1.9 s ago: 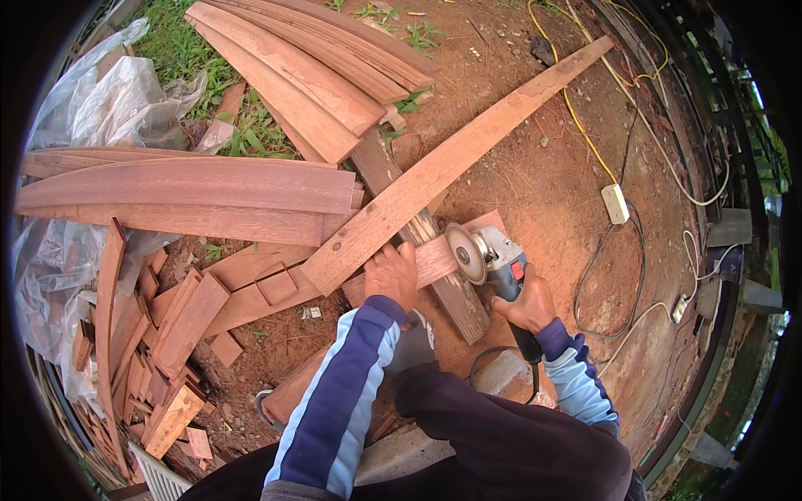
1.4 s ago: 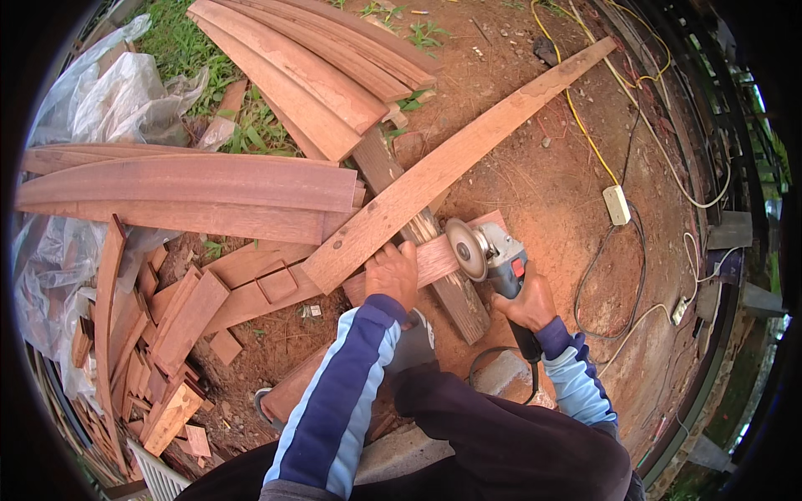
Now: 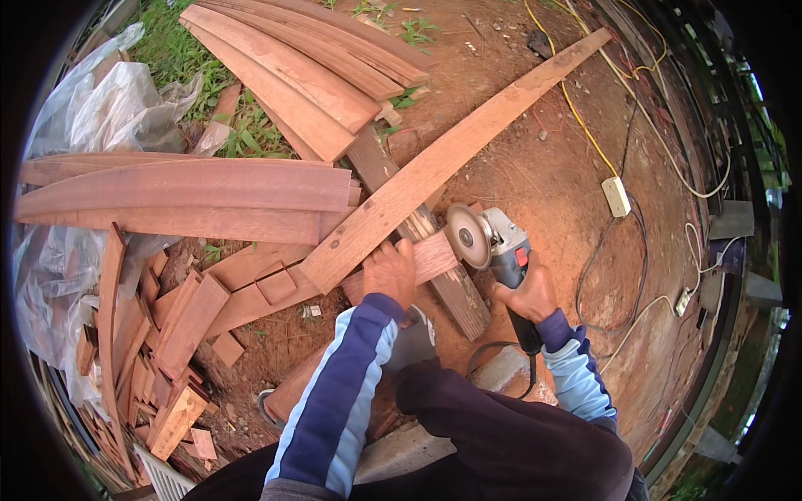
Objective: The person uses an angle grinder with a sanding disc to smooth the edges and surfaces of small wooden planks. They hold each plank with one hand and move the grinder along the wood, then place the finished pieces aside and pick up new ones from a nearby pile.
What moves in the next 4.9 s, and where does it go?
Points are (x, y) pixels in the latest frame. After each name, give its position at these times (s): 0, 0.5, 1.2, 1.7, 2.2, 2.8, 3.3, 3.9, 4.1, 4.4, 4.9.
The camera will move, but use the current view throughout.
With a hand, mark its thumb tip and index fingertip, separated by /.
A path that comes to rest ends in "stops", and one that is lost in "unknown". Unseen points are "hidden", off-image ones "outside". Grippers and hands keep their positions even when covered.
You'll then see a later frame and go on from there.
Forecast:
angle grinder: (508, 253) (529, 246) (539, 250) (545, 253) (563, 259) (567, 248) (567, 241) (558, 256) (549, 264) (527, 272) (511, 283)
short reddish wooden plank: (411, 264) (413, 263) (299, 376) (311, 383) (297, 392) stops
small wooden offcut: (472, 212) (472, 212) (472, 212) (472, 212) (472, 212) (284, 329) (162, 449) (187, 452) (197, 452) stops
left hand: (400, 270)/(398, 255) (410, 285)/(401, 255) (315, 391)/(287, 347) (324, 404)/(297, 355) (462, 267)/(441, 219) (301, 355)/(262, 305) (189, 456)/(168, 466) (309, 395)/(295, 366) (490, 363)/(474, 330) (521, 357)/(509, 319) (503, 358)/(496, 318)
right hand: (498, 283)/(521, 263) (514, 273)/(538, 254) (522, 271)/(541, 254) (524, 274)/(546, 256) (543, 274)/(565, 263) (549, 264)/(574, 249) (551, 256)/(578, 240) (540, 272)/(558, 253) (529, 283)/(542, 264) (509, 290)/(519, 275) (495, 299)/(502, 285)

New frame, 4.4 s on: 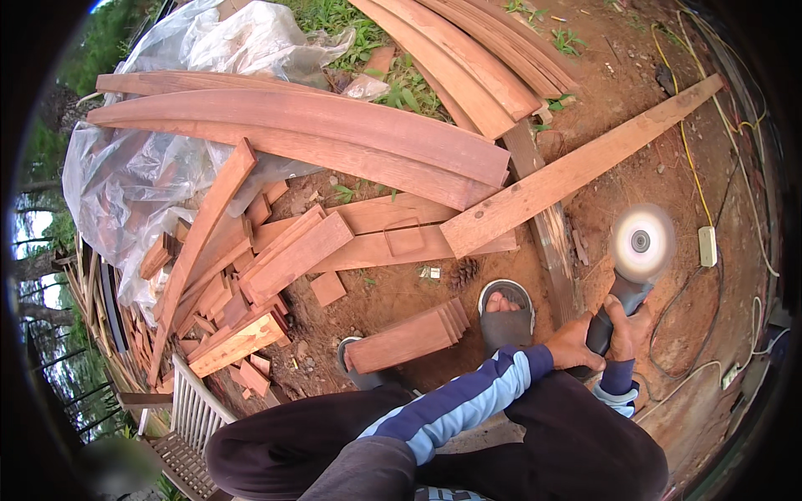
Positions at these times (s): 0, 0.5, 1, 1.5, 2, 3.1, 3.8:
angle grinder: (629, 287) (613, 293) (610, 290) (608, 283) (621, 285) (633, 295) (646, 307)
reddish wooden plank: (298, 257) (298, 257) (298, 257) (298, 257) (298, 257) (307, 258) (539, 252)
left hand: (602, 364)/(600, 328) (587, 362)/(590, 323) (583, 355)/(582, 318) (579, 351)/(575, 308) (592, 356)/(579, 315) (319, 277)/(304, 236) (510, 282)/(510, 238)
right hand: (611, 299)/(621, 289) (598, 303)/(604, 294) (600, 292)/(598, 284) (599, 287)/(596, 279) (612, 292)/(601, 291) (622, 302)/(620, 299) (634, 310)/(631, 308)

